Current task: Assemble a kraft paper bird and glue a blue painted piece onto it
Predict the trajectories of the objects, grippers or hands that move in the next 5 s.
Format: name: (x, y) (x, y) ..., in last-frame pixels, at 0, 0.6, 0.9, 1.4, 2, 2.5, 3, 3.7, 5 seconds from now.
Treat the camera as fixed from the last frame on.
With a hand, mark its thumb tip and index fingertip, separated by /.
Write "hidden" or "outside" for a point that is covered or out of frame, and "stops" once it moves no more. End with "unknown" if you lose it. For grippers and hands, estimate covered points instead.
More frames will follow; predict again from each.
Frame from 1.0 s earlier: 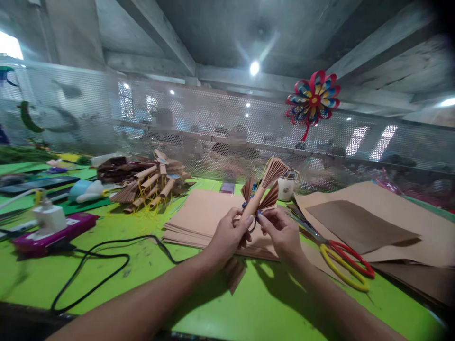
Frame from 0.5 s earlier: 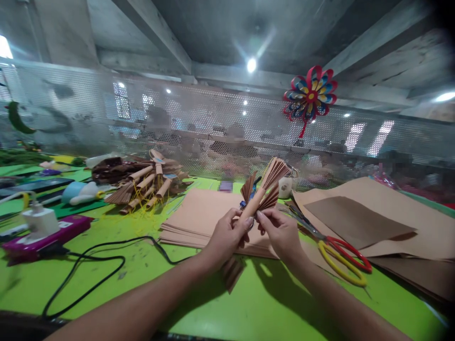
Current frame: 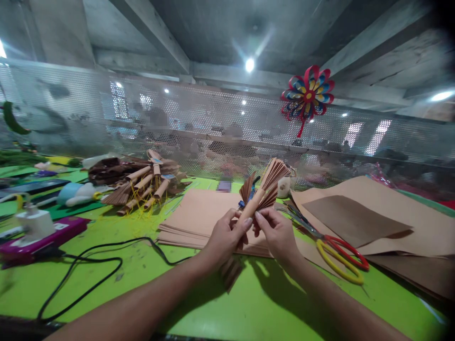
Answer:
right hand: (255, 214)/(256, 223) (254, 215)/(256, 223) (267, 203)/(266, 217) (264, 204)/(264, 210) (262, 204)/(263, 212) (266, 203)/(264, 211) (252, 220)/(250, 222) (253, 220)/(251, 224) (265, 204)/(264, 209)

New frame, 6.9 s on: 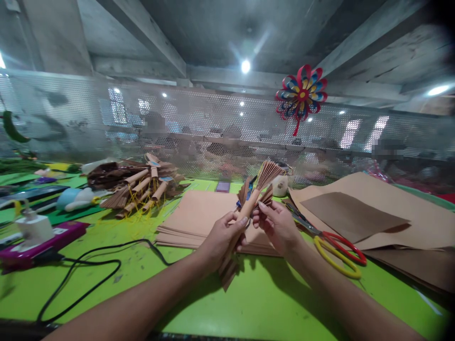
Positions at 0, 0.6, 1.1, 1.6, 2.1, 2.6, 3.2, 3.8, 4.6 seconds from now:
kraft paper bird with pleated wings: (249, 206) (246, 203) (245, 201) (246, 203) (235, 195) (232, 197) (232, 197) (233, 200) (230, 198)
left hand: (249, 219)/(245, 226) (246, 216)/(244, 224) (244, 214)/(244, 224) (249, 217)/(247, 223) (238, 206)/(237, 213) (238, 205)/(240, 211) (237, 206)/(240, 216) (238, 205)/(240, 219) (233, 205)/(235, 213)
right hand: (258, 203)/(259, 206) (259, 202)/(259, 206) (249, 218)/(245, 220) (250, 222)/(246, 223) (254, 208)/(254, 221) (233, 231)/(232, 235) (228, 236)/(227, 249) (254, 212)/(246, 218) (251, 213)/(250, 221)

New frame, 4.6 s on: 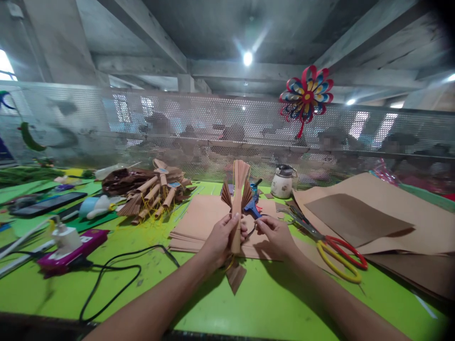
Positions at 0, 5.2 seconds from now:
kraft paper bird with pleated wings: (237, 207) (208, 207)
left hand: (240, 214)/(242, 221) (241, 208)/(241, 207)
right hand: (257, 221)/(256, 228) (269, 225)/(267, 226)

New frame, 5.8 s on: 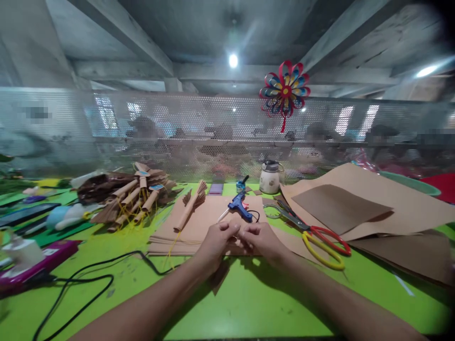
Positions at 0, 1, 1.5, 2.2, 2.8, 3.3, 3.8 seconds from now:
left hand: (240, 223)/(240, 233) (251, 237)/(247, 249) unknown
right hand: (235, 232)/(243, 241) (239, 227)/(245, 236) (241, 223)/(252, 238) (243, 224)/(255, 236) (245, 226)/(250, 234) (245, 229)/(251, 236) (248, 224)/(255, 231)

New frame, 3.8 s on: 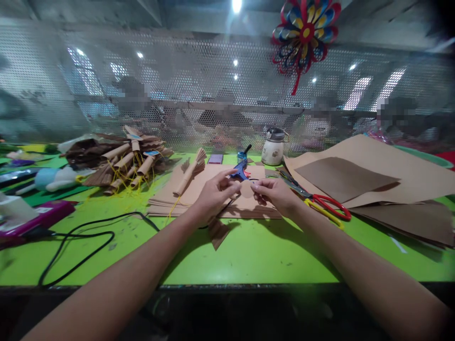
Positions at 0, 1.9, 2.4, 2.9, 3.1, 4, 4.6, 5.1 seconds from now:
rectangular kraft paper strip: (293, 205) (293, 205) (293, 205) (291, 209) (291, 208) (269, 215) (271, 218) (257, 209)
left hand: (241, 187)/(239, 173) (235, 190)/(231, 192) (227, 178)/(226, 183) (224, 174)/(224, 181) (225, 176)/(225, 181) (246, 191)/(245, 203) (246, 191)/(246, 201) (241, 189)/(242, 199)

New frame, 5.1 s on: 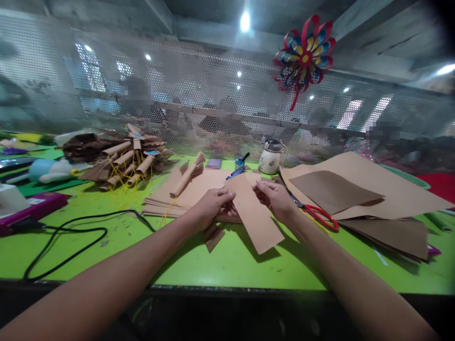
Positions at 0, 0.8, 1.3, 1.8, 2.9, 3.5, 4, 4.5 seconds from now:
rectangular kraft paper strip: (253, 213) (240, 195) (235, 185) (258, 162) (280, 145) (280, 213) (272, 195) (272, 195)
left hand: (238, 194)/(238, 204) (233, 182)/(230, 190) (234, 183)/(234, 190) (243, 190)/(235, 202) (252, 225)/(246, 227) (225, 193)/(223, 196) (206, 241)/(215, 225) (213, 224)/(218, 220)
right hand: (255, 183)/(252, 190) (235, 198)/(242, 204) (228, 206)/(237, 211) (247, 183)/(254, 197) (284, 173)/(297, 188) (287, 226)/(306, 234) (289, 223)/(291, 222) (226, 214)/(226, 218)

